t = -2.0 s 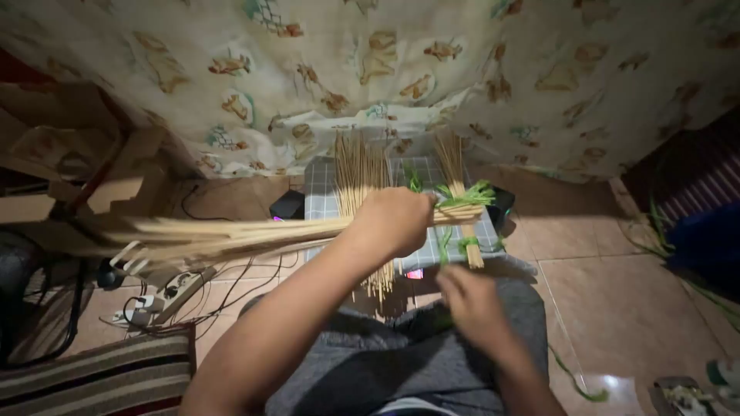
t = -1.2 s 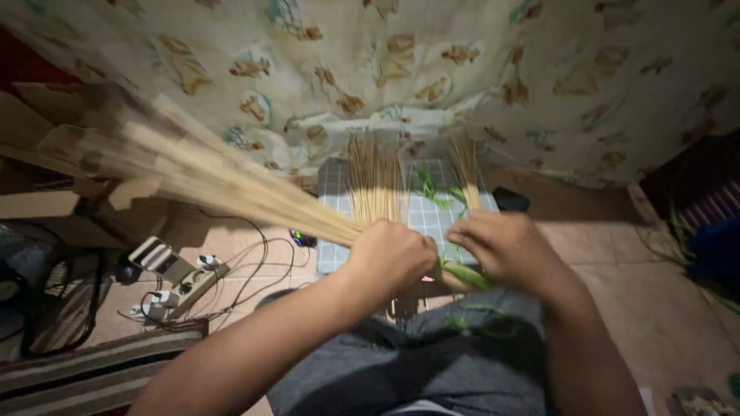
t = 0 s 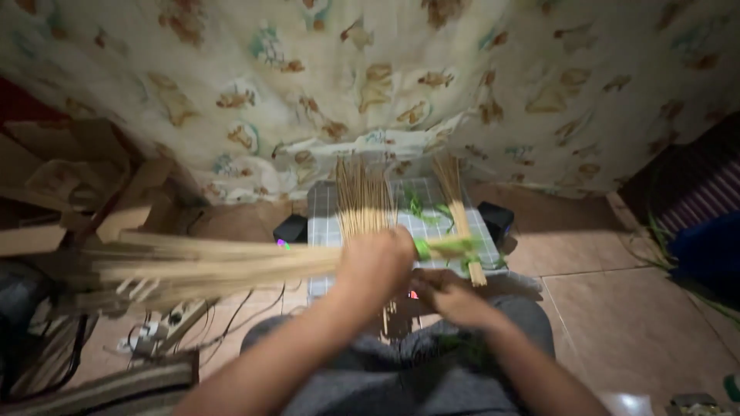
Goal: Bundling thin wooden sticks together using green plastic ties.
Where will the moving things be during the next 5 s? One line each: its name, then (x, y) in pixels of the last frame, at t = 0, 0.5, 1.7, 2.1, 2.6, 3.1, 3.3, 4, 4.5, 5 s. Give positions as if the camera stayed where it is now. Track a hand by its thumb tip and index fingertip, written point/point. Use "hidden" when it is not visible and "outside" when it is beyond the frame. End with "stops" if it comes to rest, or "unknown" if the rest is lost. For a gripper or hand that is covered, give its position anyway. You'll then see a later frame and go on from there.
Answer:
bundle of thin wooden sticks: (283, 261) (288, 265) (346, 320) (395, 346) (405, 347) (406, 347) (407, 348) (403, 326) (408, 328) (407, 336)
green plastic tie: (428, 247) (416, 249) (425, 258) (438, 269) (435, 245) (424, 250) (426, 257) (448, 275) (452, 258) (462, 248)
left hand: (396, 256)/(389, 248) (392, 254)/(382, 261) (421, 279)/(403, 276) (453, 295)/(444, 248) (430, 251)/(435, 242) (428, 257)/(428, 251) (438, 268)/(433, 259) (423, 254)/(430, 246) (442, 277)/(438, 265) (444, 252)/(450, 248)
right hand: (407, 283)/(397, 291) (420, 300)/(423, 313) (448, 276)/(446, 295) (450, 273)/(456, 289) (440, 277)/(441, 276) (446, 271)/(434, 254) (431, 278)/(431, 252) (438, 279)/(438, 273) (445, 253)/(444, 261) (458, 245)/(454, 243)

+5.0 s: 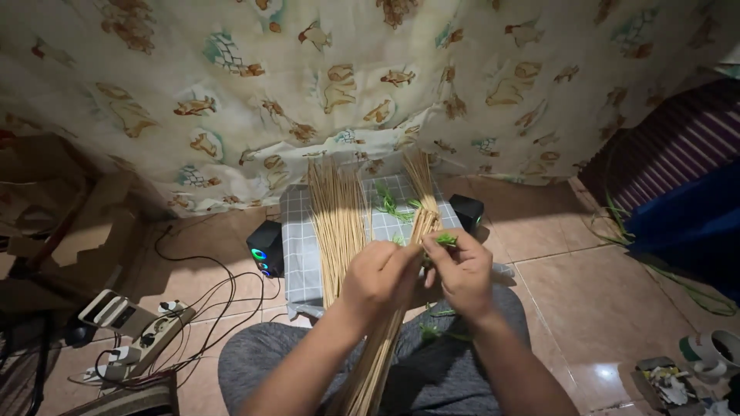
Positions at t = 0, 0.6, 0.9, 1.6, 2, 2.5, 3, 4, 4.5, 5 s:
bundle of thin wooden sticks: (384, 337) (388, 324) (389, 320) (385, 324) (384, 322) (365, 272) (396, 199) (435, 217) (437, 211) (437, 211)
green plastic tie: (432, 245) (420, 248) (420, 253) (414, 263) (412, 258) (430, 224) (460, 259) (453, 259) (453, 250) (453, 250)
left hand: (414, 250)/(420, 246) (408, 261)/(407, 266) (404, 253)/(408, 269) (396, 248)/(405, 226) (372, 234)/(360, 201) (359, 300)/(373, 268) (414, 273)/(385, 201) (354, 278)/(350, 241) (351, 299)/(298, 261) (433, 369)/(419, 312)
right hand: (429, 242)/(426, 240) (422, 247)/(424, 243) (423, 258)/(418, 251) (435, 259)/(434, 275) (438, 275)/(436, 279) (530, 260)/(547, 231) (454, 275)/(457, 248) (444, 237)/(451, 226) (460, 237)/(470, 225) (454, 359)/(449, 353)

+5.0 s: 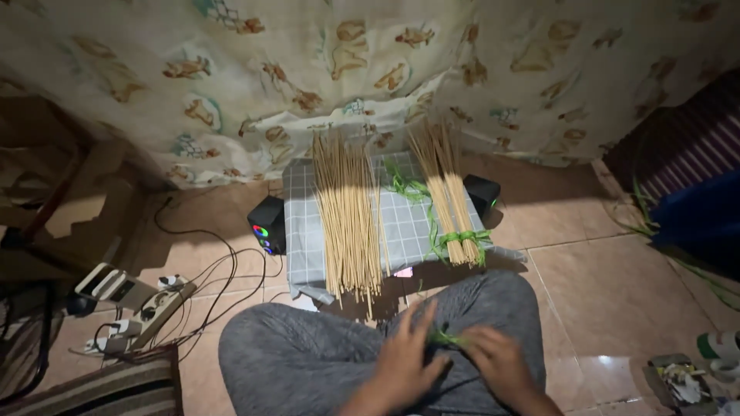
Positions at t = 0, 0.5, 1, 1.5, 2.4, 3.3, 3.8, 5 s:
bundle of thin wooden sticks: (335, 217) (335, 217) (335, 217) (335, 217) (310, 215) (329, 215) (332, 208) (338, 200)
green plastic tie: (449, 339) (530, 286) (444, 242) (410, 220) (418, 224) stops
left hand: (444, 360)/(432, 301) (405, 309)/(404, 311) (344, 215)/(342, 216) (371, 207)/(369, 188) (344, 245)/(324, 226) (343, 249)/(318, 228) (350, 251)/(321, 226) (326, 240)/(313, 233)
right hand: (465, 349)/(460, 342) (657, 249)/(634, 236) (513, 240)/(522, 228) (427, 205)/(421, 207) (358, 268)/(357, 255) stops

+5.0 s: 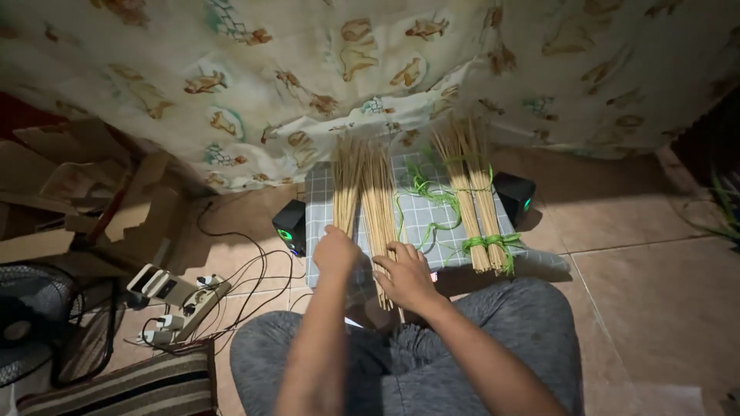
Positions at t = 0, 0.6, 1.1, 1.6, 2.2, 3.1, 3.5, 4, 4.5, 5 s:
bundle of thin wooden sticks: (346, 208) (349, 204) (347, 207) (343, 216) (270, 211) (301, 172) (359, 165) (319, 185) (289, 188) (322, 173)
green plastic tie: (437, 225) (437, 225) (437, 225) (437, 225) (437, 225) (437, 225) (437, 225) (437, 225) (437, 225) (418, 215)
left hand: (344, 245)/(333, 238) (371, 241)/(345, 232) (367, 243)/(346, 231) (365, 239)/(362, 234) (370, 253)/(352, 239) (388, 242)/(387, 243) (419, 265)/(391, 241) (382, 242)/(371, 220) (332, 216)/(334, 210) (337, 220)/(340, 232)
right hand: (377, 273)/(376, 262) (379, 269)/(379, 261) (384, 265)/(383, 259) (389, 258)/(386, 254) (435, 266)/(404, 253) (375, 312)/(388, 253) (379, 297)/(381, 270) (366, 293)/(371, 280) (417, 251)/(408, 227) (418, 229)/(418, 225)

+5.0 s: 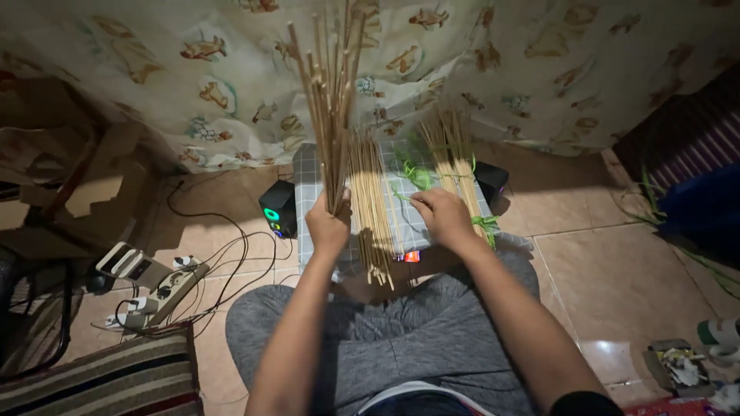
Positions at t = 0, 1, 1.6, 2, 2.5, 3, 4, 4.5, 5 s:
bundle of thin wooden sticks: (332, 144) (313, 134) (321, 124) (359, 124) (303, 139) (297, 151) (308, 154) (280, 227) (324, 295)
green plastic tie: (414, 191) (464, 146) (450, 233) (432, 251) (487, 280) (488, 271) (498, 277) (501, 274) (472, 277)
left hand: (344, 190)/(345, 202) (341, 181)/(335, 195) (340, 191)/(336, 195) (373, 201)/(368, 202) (363, 182)/(365, 177) (362, 181)/(363, 183) (391, 201)/(397, 206) (397, 290)/(388, 268) (398, 291)/(392, 284)
right hand: (415, 203)/(414, 201) (590, 127)/(587, 114) (690, 328)/(689, 326) (524, 267)/(542, 247) (426, 228)/(414, 217) (386, 259)/(387, 232) (378, 265)/(390, 264) (414, 262)/(419, 257) (451, 220)/(445, 187)

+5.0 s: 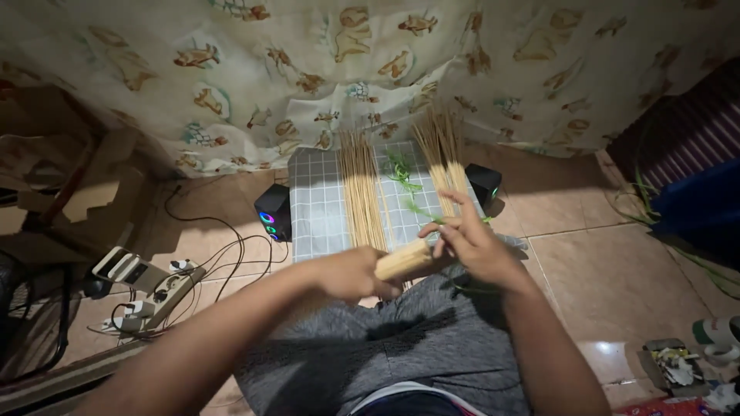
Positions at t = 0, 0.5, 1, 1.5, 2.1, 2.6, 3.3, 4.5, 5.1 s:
bundle of thin wooden sticks: (318, 300) (319, 330) (219, 223) (228, 239) (237, 270) (272, 272) (263, 270) (241, 285) (251, 304)
green plastic tie: (468, 283) (386, 249) (397, 280) (405, 227) (393, 238) (410, 261) (410, 261) (408, 286) (392, 253)
left hand: (393, 296)/(387, 290) (402, 296)/(413, 244) (368, 239)/(360, 241) (371, 229)/(368, 240) (364, 240)/(366, 245) (388, 266)/(384, 263) (382, 262)/(381, 267) (379, 281)/(378, 289) (365, 260)/(364, 260)
right hand: (448, 224)/(442, 191) (395, 274)/(401, 263) (414, 307)/(410, 296) (407, 273)/(416, 279) (406, 297)/(412, 304) (403, 277)/(401, 273) (426, 303)/(415, 291) (424, 253)/(427, 257) (399, 309)/(398, 315)

